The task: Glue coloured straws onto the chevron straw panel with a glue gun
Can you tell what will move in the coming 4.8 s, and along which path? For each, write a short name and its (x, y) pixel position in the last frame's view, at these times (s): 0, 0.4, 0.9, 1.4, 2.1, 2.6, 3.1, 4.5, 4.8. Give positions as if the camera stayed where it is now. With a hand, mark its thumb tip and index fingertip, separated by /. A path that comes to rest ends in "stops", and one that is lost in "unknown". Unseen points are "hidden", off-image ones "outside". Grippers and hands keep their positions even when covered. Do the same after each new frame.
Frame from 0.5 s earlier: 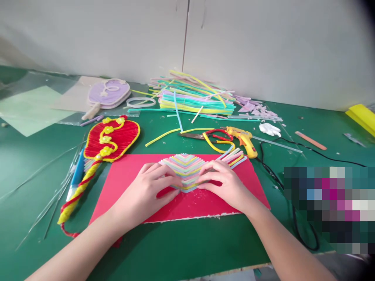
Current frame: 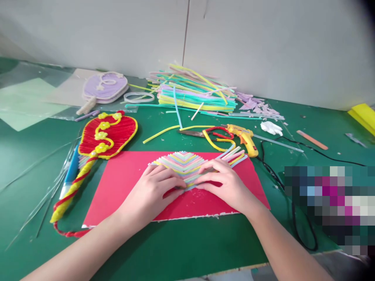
right hand: (199, 185)/(195, 184) (199, 184)/(196, 184) (198, 184)/(196, 184) (199, 183)/(197, 183) (221, 171)/(218, 170) (218, 172)/(216, 171) (217, 174)/(215, 173) (193, 199)/(182, 192) (193, 199)/(182, 191)

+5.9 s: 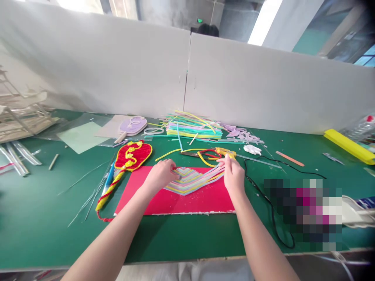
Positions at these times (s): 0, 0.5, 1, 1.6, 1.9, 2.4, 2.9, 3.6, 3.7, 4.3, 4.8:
pastel chevron straw panel: (189, 180) (189, 170) (183, 153) (184, 152) (189, 156) (185, 153) (185, 153) (181, 151) (180, 151) (194, 152) (186, 169)
left hand: (178, 175)/(175, 169) (181, 168)/(178, 169) (179, 160)/(178, 155) (180, 159)/(181, 155) (184, 163)/(182, 158) (180, 159)/(177, 154) (179, 160)/(179, 155) (178, 158)/(178, 153) (177, 157)/(177, 152) (187, 167)/(187, 157) (185, 165)/(187, 161)
right hand: (226, 156)/(217, 162) (243, 157)/(231, 155) (205, 164)/(198, 166) (182, 184)/(181, 172) (177, 188)/(179, 178) (171, 199)/(169, 178) (176, 200)/(179, 206) (180, 194)/(174, 197) (190, 176)/(185, 187) (192, 171)/(193, 161) (199, 167)/(197, 166)

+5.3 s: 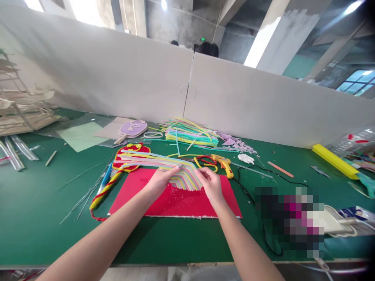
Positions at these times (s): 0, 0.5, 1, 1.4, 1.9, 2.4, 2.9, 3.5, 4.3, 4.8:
yellow glue gun: (223, 163) (223, 163) (223, 163) (223, 163) (223, 161) (222, 161) (231, 153) (212, 158) stops
right hand: (196, 171)/(195, 174) (196, 170)/(193, 170) (196, 171)/(196, 171) (198, 169)/(196, 167) (227, 161)/(231, 165) (218, 166)/(228, 168) (225, 160)/(233, 161) (211, 169)/(212, 165) stops

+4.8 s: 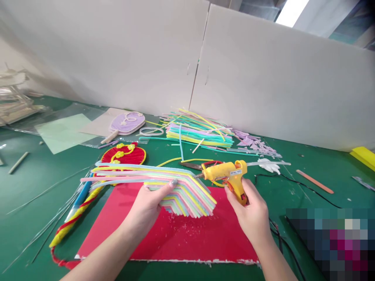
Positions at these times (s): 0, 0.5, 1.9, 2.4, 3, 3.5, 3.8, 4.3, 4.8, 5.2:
pastel chevron straw panel: (180, 190) (177, 187) (170, 180) (168, 178) (166, 176) (166, 176) (167, 177) (169, 179) (166, 176) (164, 175)
left hand: (177, 181)/(176, 178) (174, 178)/(173, 174) (166, 171)/(165, 165) (163, 169)/(162, 163) (162, 168)/(159, 162) (160, 168)/(159, 161) (162, 169)/(161, 161) (163, 170)/(163, 163) (160, 168)/(159, 161) (159, 167)/(158, 161)

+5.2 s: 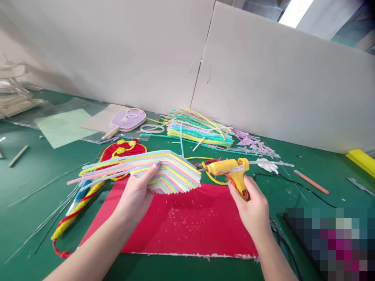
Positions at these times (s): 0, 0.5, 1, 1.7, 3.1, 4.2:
pastel chevron straw panel: (165, 171) (165, 171) (183, 195) (182, 189) (180, 187) (178, 186)
yellow glue gun: (232, 171) (238, 170) (235, 175) (238, 180) stops
left hand: (160, 164)/(159, 157) (161, 163)/(159, 158) (181, 179)/(181, 175) (180, 177)/(179, 174) (178, 175)/(177, 172) (177, 175)/(177, 172)
right hand: (232, 184)/(232, 179) (233, 183)/(237, 177) (236, 180)/(240, 177) (210, 201)/(207, 202) (216, 202)/(209, 202) (213, 205)/(208, 204)

